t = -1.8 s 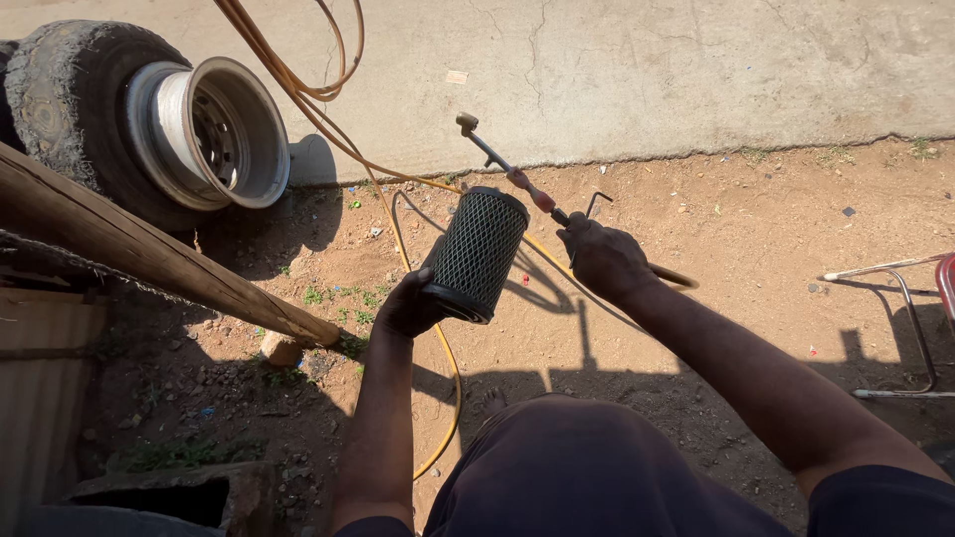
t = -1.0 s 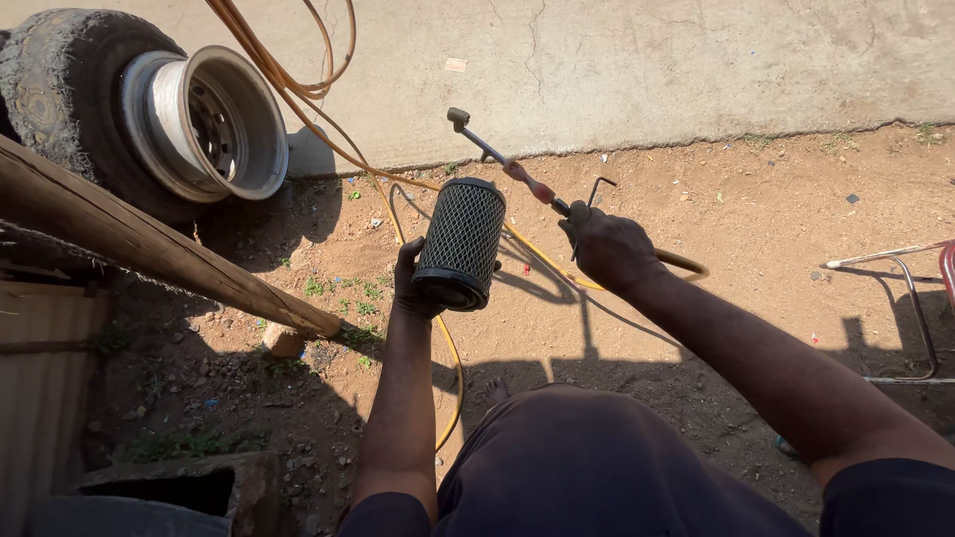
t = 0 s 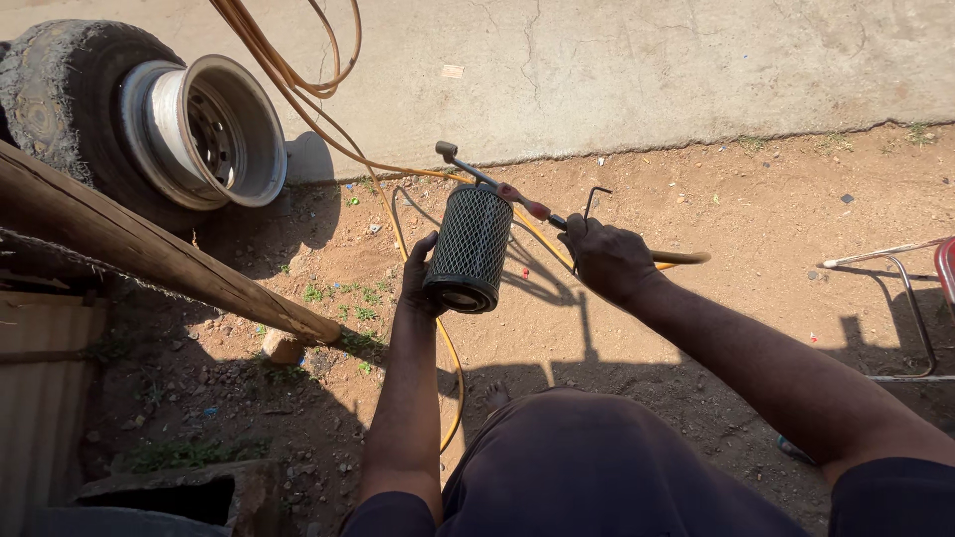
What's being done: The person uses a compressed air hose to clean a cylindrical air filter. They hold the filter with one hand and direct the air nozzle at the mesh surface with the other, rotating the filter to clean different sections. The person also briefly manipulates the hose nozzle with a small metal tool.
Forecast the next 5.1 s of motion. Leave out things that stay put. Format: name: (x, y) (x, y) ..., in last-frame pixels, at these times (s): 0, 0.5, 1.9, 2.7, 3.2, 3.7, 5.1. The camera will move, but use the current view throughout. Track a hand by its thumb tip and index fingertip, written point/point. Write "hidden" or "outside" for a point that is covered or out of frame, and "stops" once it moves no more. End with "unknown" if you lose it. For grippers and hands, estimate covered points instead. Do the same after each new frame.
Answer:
air nozzle wand with orange hose: (530, 206) (529, 214) (550, 201) (552, 204) (553, 207) (547, 210) (544, 222)
left hand: (432, 233)/(467, 234) (440, 230)/(474, 232) (444, 221)/(482, 222) stops

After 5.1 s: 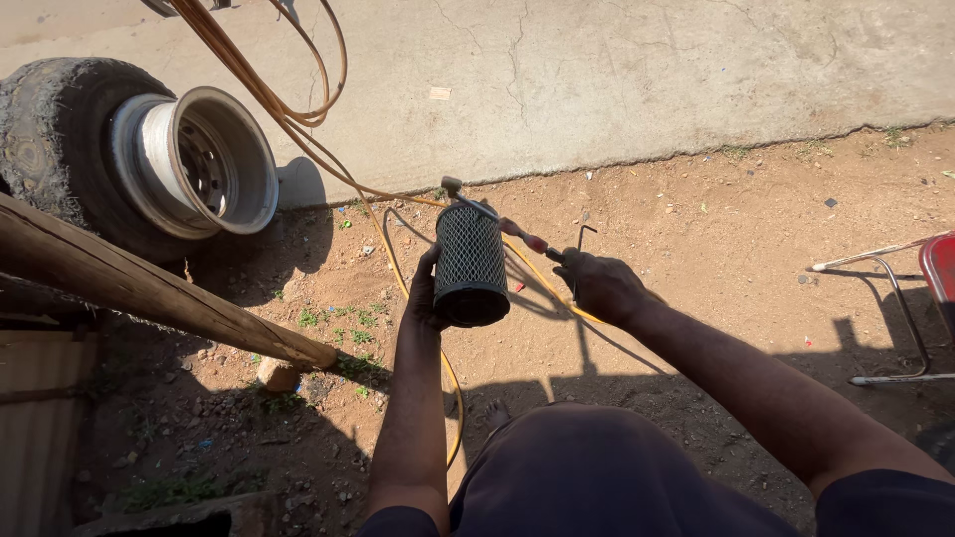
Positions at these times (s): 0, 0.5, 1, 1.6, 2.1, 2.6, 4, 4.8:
cylindrical mesh air filter: (470, 264) (457, 254) (452, 242) (455, 231) (429, 201) (416, 175) (422, 178) (478, 173)
air nozzle wand with orange hose: (528, 239) (533, 227) (521, 232) (523, 220) (502, 216) (507, 228) (522, 243) (533, 224)
left hand: (432, 244)/(467, 245) (422, 237)/(474, 231) (444, 280)/(438, 194) (454, 260)/(419, 201) (474, 213)/(374, 207) (371, 171)/(407, 149) (422, 212)/(384, 142) (450, 322)/(426, 308)
right hand: (555, 270)/(568, 263) (561, 267)/(575, 258) (554, 263)/(569, 258) (546, 257)/(560, 257) (517, 264)/(532, 266) (512, 269)/(519, 283) (548, 284)/(557, 294) (544, 241)/(546, 261)

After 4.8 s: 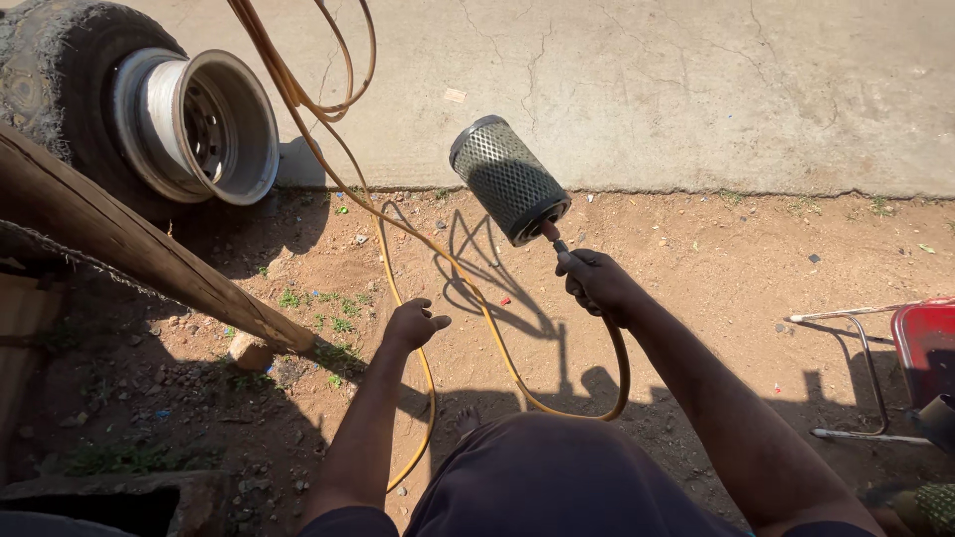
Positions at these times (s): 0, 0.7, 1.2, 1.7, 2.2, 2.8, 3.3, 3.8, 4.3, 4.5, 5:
cylindrical mesh air filter: (509, 179) (493, 218) (468, 239) (466, 244) (478, 241) (471, 239) (470, 245) (457, 251) (467, 249) (469, 247) (479, 247)
air nozzle wand with orange hose: (555, 239) (540, 265) (525, 274) (526, 278) (530, 278) (525, 276) (524, 280) (520, 284) (523, 281) (523, 280) (530, 283)
left hand: (448, 322)/(425, 304) (420, 195)/(429, 205) (410, 182)/(419, 190) (403, 186)/(417, 200) (414, 182)/(428, 195) (411, 179)/(429, 191) (410, 187)/(421, 199) (395, 193)/(412, 209) (391, 186)/(412, 199) (397, 183)/(417, 195) (411, 188)/(428, 199)
right hand: (564, 257)/(562, 277) (551, 270)/(549, 294) (545, 291)/(543, 312) stops

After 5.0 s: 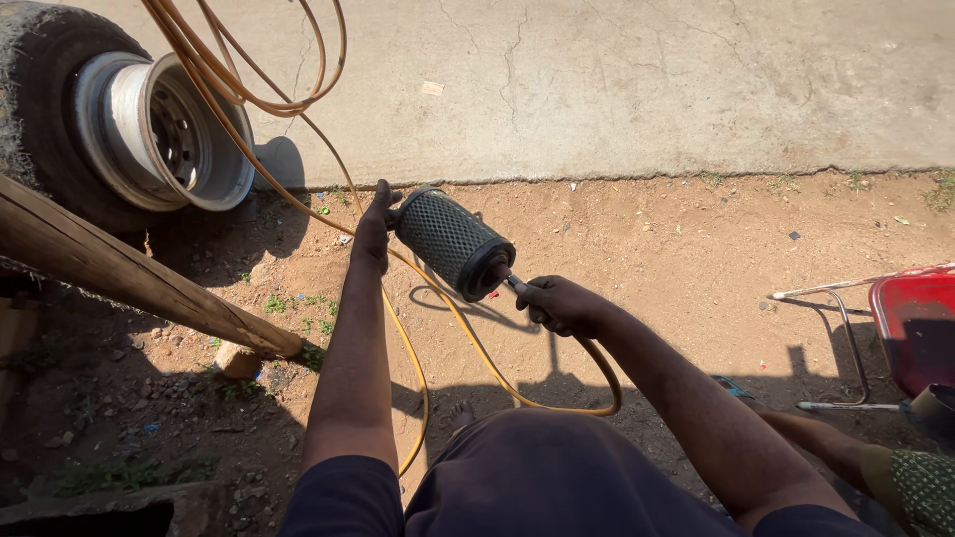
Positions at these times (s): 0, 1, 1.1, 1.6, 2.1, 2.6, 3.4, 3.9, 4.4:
cylindrical mesh air filter: (454, 243) (449, 243) (451, 245) (457, 239) (457, 234) (451, 235) (449, 240) (461, 246) (459, 265)
air nozzle wand with orange hose: (507, 277) (510, 280) (508, 278) (511, 272) (508, 273) (505, 270) (507, 273) (512, 279) (513, 313)
left hand: (380, 187)/(400, 196) (383, 186)/(404, 201) (384, 186)/(404, 200) (390, 182)/(406, 194) (387, 177)/(409, 189) (383, 185)/(396, 188) (382, 186)/(399, 198) (394, 179)/(414, 192) (439, 194)/(446, 209)
right hand: (519, 288)/(522, 311) (519, 291)/(524, 315) (520, 293)/(526, 315) (526, 290)/(527, 307) (521, 284)/(522, 305) (522, 283)/(525, 306) (526, 290)/(529, 312) (527, 291)/(528, 312) (525, 316)/(524, 333)

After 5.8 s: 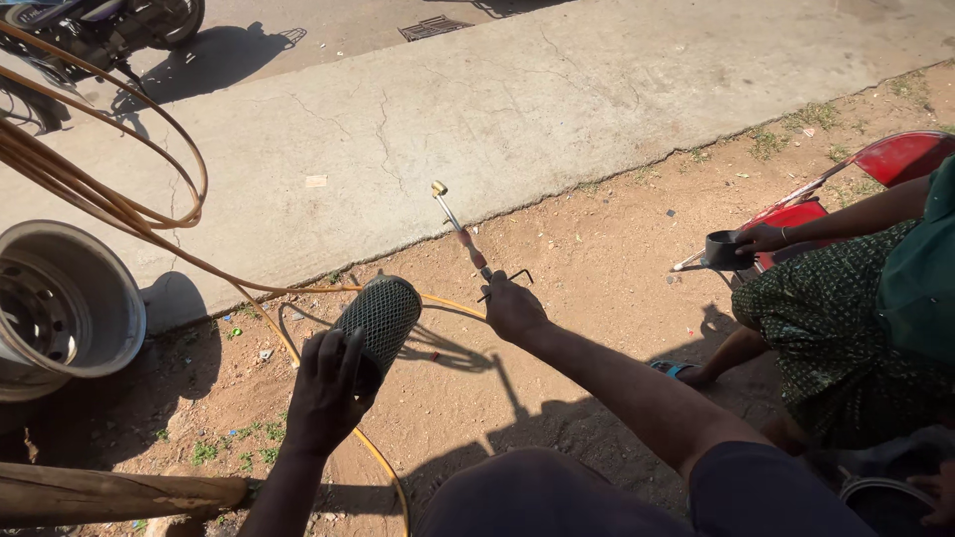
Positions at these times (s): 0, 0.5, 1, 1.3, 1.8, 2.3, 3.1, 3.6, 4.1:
cylindrical mesh air filter: (373, 328) (269, 291) (333, 353) (351, 301) (304, 263) (340, 332) (344, 329) (315, 323) (313, 293)
air nozzle wand with orange hose: (473, 251) (452, 272) (430, 305) (415, 323) (404, 305) (390, 307) (392, 299) (407, 294) (414, 284)
left hand: (372, 381)/(359, 326) (233, 345)/(264, 310) (292, 342)/(261, 297) (362, 314)/(263, 307) (269, 305)/(275, 295) (319, 315)/(241, 307) (334, 305)/(273, 290) (230, 322)/(266, 292) (283, 304)/(270, 310)
right hand: (475, 312)/(486, 309) (452, 324)/(463, 328) (463, 330)/(476, 328) (449, 356)/(459, 348) (423, 352)/(433, 346) (421, 346)/(429, 337) (420, 335)/(431, 327) (431, 335)/(440, 329) (428, 329)/(441, 327)

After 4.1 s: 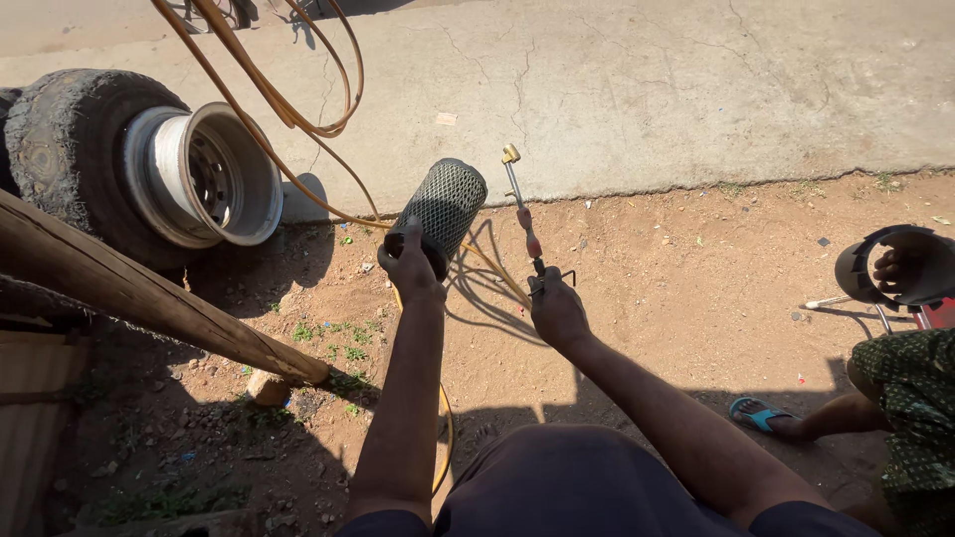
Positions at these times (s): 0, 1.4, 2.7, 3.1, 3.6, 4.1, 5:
cylindrical mesh air filter: (437, 216) (467, 288) (540, 220) (575, 274) (598, 329) (619, 326) (643, 332)
air nozzle wand with orange hose: (530, 234) (531, 296) (510, 354) (642, 458) (731, 454) (768, 431) (821, 527)
left hand: (411, 218)/(397, 222) (486, 317)/(453, 232) (499, 231)/(537, 270) (546, 279)/(586, 317) (560, 333)/(600, 362) (582, 337)/(617, 366) (603, 334)/(641, 374)
right hand: (531, 281)/(544, 283) (565, 320)/(577, 317) (508, 391)/(497, 403) (627, 499)/(627, 496) (715, 494)/(725, 507) (743, 466)/(746, 475) outside

